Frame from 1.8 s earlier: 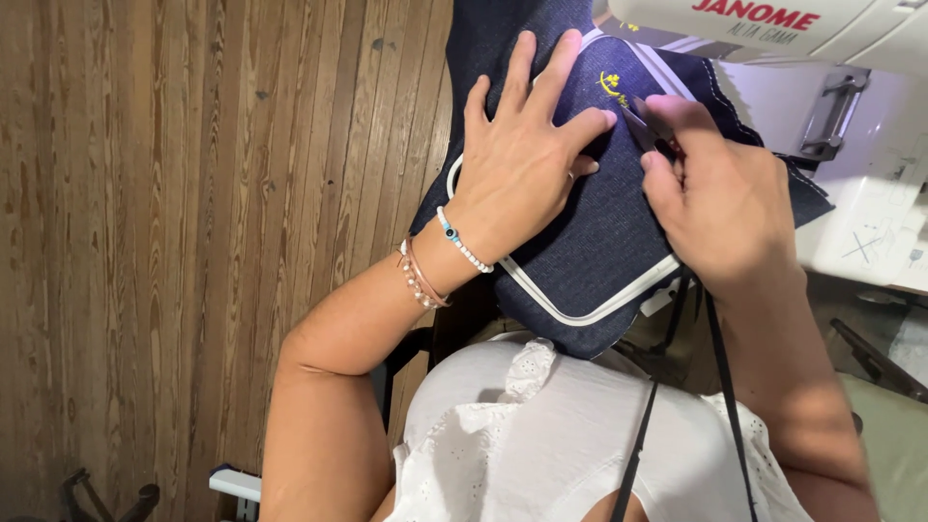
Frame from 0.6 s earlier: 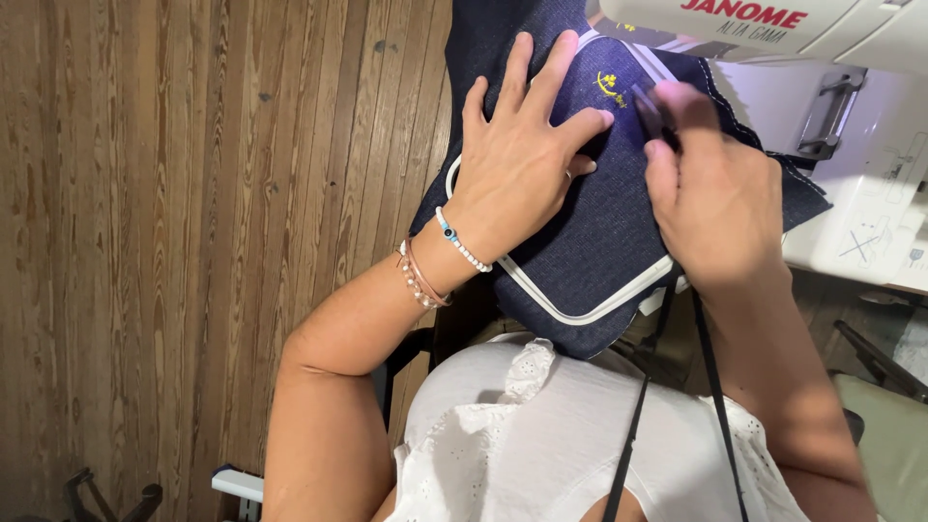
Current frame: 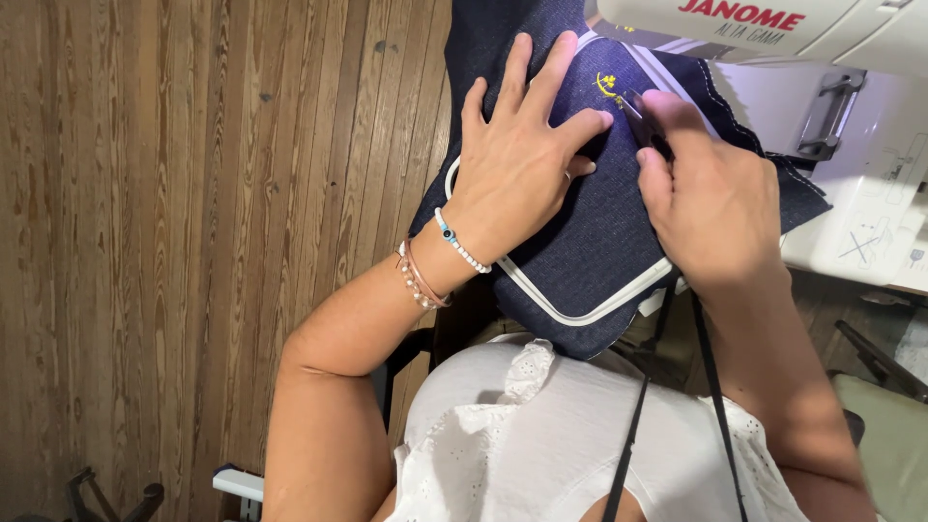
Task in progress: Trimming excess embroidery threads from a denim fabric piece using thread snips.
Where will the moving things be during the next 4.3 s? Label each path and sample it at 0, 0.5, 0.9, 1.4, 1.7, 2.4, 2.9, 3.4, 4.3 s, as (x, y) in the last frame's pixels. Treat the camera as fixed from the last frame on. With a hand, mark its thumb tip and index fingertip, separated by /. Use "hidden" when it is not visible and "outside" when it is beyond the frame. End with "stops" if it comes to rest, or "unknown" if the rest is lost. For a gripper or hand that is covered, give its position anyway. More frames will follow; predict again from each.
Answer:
denim fabric in white embroidery hoop: (597, 181) (597, 182) (597, 181) (597, 181) (598, 182) (599, 181) (644, 190) (655, 185) (654, 185)
red-handled thread snips: (650, 129) (647, 127) (646, 127) (649, 130) (654, 130) (656, 110) (685, 174) (659, 159) (657, 155)
left hand: (577, 162)/(595, 128) (579, 164)/(596, 127) (579, 165)/(594, 129) (579, 164)/(597, 127) (578, 164)/(598, 126) (578, 164)/(598, 127) (582, 200)/(601, 130) (591, 159)/(585, 132) (588, 164)/(611, 97)
right hand: (649, 153)/(657, 100) (647, 151)/(653, 98) (647, 152)/(653, 99) (649, 150)/(658, 100) (654, 155)/(657, 100) (652, 133)/(666, 80) (674, 192)/(683, 135) (652, 176)/(666, 110) (658, 163)/(666, 104)

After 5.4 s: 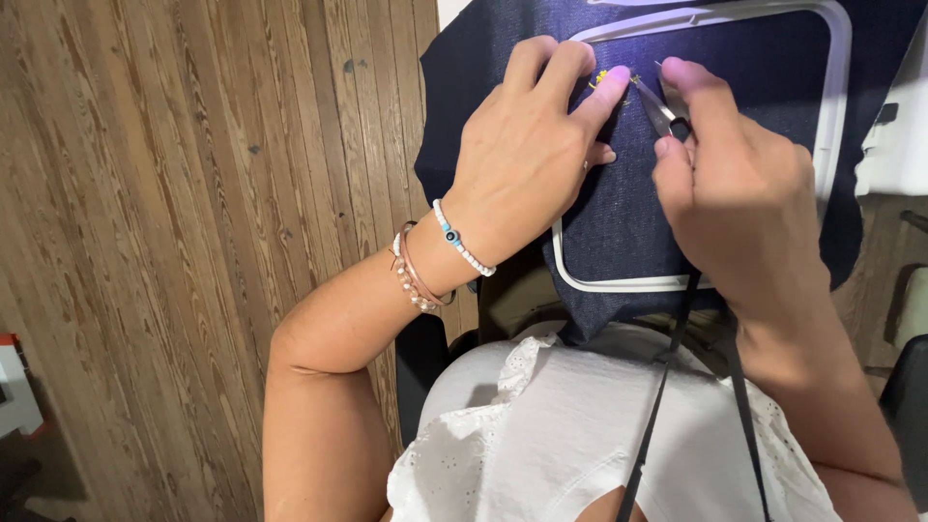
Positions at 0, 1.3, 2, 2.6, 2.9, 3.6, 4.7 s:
red-handled thread snips: (677, 125) (685, 128) (686, 121) (687, 123) (680, 118) (692, 96) (687, 105)
left hand: (602, 153)/(613, 69) (602, 153)/(601, 83) (595, 148)/(596, 103) stops
right hand: (683, 140)/(673, 71) (688, 146)/(679, 87) (681, 142)/(678, 72) (684, 143)/(675, 73) (680, 127)/(671, 71) (690, 113)/(694, 40) (681, 124)/(682, 57)

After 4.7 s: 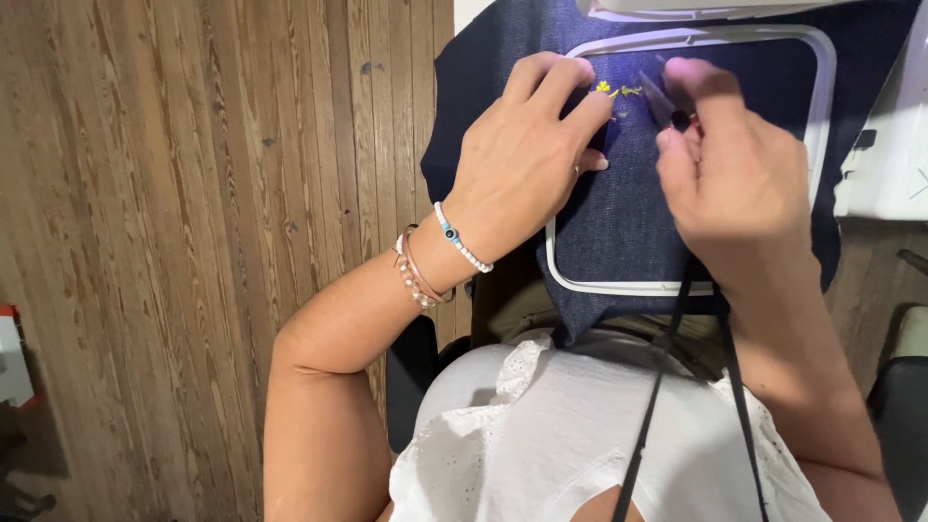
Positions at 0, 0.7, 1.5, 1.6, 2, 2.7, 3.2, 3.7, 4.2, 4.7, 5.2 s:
red-handled thread snips: (679, 117) (714, 123) (702, 94) stops
left hand: (590, 150)/(588, 112) (620, 71)/(608, 81) (429, 40)/(416, 89) (521, 90)/(530, 81) (620, 72)/(617, 76) (601, 122)/(591, 111) (408, 92)/(416, 13) (631, 79)/(615, 93) (538, 85)/(568, 52) (587, 39)/(578, 23) (617, 96)/(609, 109)
right hand: (673, 135)/(676, 73) (708, 143)/(715, 87) (694, 110)/(701, 49) (695, 113)/(704, 46) (692, 117)/(704, 50) (695, 116)/(702, 50) stops

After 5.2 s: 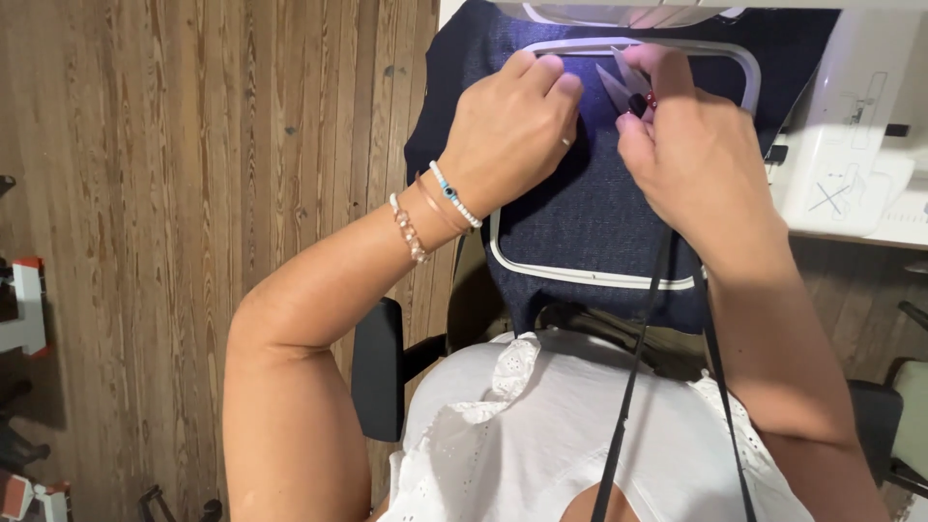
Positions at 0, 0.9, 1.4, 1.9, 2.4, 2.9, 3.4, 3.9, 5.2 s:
red-handled thread snips: (638, 103) (630, 131) (610, 129) (612, 129) (613, 130) (612, 122) (610, 127) stops
left hand: (564, 93)/(556, 104) (551, 136)/(569, 111) stops
right hand: (628, 119)/(636, 60) (623, 149)/(623, 98) (604, 145)/(607, 95) (612, 143)/(608, 94) (614, 145)/(612, 94) (614, 134)/(609, 85) (610, 142)/(606, 89) (608, 136)/(602, 84) (602, 138)/(596, 89)

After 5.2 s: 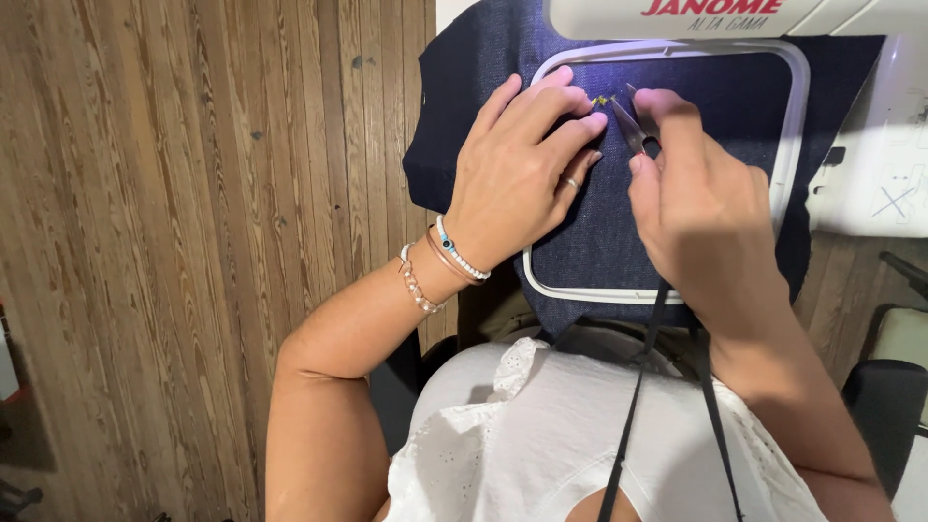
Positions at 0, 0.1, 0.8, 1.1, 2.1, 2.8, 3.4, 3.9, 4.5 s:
denim fabric in white embroidery hoop: (657, 171) (658, 171) (659, 171) (659, 171) (658, 172) (657, 170) (659, 172) (645, 172) (622, 210)
red-handled thread snips: (650, 144) (648, 143) (661, 146) (659, 141) (649, 143) (644, 142) (647, 145) (702, 163) (737, 331)
left hand: (591, 147)/(599, 126) (591, 146)/(599, 124) (595, 147)/(596, 126) (595, 147)/(596, 129) (593, 148)/(595, 129) (591, 147)/(596, 127) (593, 148)/(595, 129) (571, 129)/(570, 102) (489, 221)/(476, 161)
right hand: (647, 154)/(641, 102) (645, 154)/(642, 100) (656, 166)/(649, 112) (652, 159)/(650, 106) (643, 162)/(643, 106) (639, 157)/(638, 100) (642, 161)/(640, 102) (693, 188)/(697, 134) (725, 334)/(763, 303)

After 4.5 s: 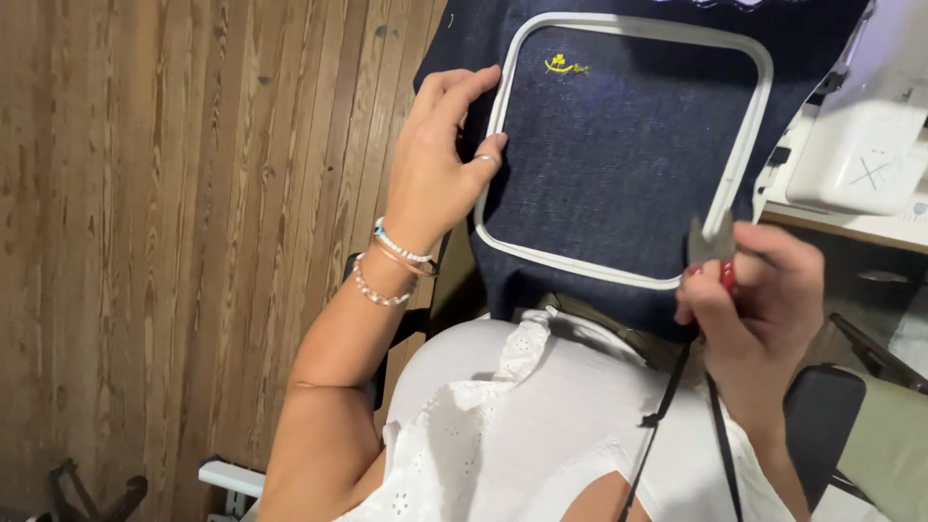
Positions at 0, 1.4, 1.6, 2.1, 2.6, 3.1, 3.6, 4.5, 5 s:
denim fabric in white embroidery hoop: (624, 149) (460, 124) (459, 123) (470, 127) (471, 126) (472, 123) (469, 124) stops
red-handled thread snips: (712, 267) (678, 205) (657, 166) (609, 157) (613, 159) (597, 149) (638, 111) (657, 109) (563, 138)
left hand: (495, 143)/(496, 74) (329, 186)/(339, 159) (333, 148)/(334, 116) (338, 124)/(305, 85) (343, 131)/(298, 90) (343, 137)/(298, 95) (349, 135)/(302, 92) (340, 133)/(294, 91) (338, 132)/(292, 91)
right hand: (700, 272)/(740, 238) (679, 227)/(666, 191) (641, 167)/(652, 122) (606, 160)/(595, 124) (611, 171)/(609, 123) (593, 158)/(592, 114) (633, 128)/(644, 74) (651, 100)/(649, 103) (582, 130)/(574, 120)

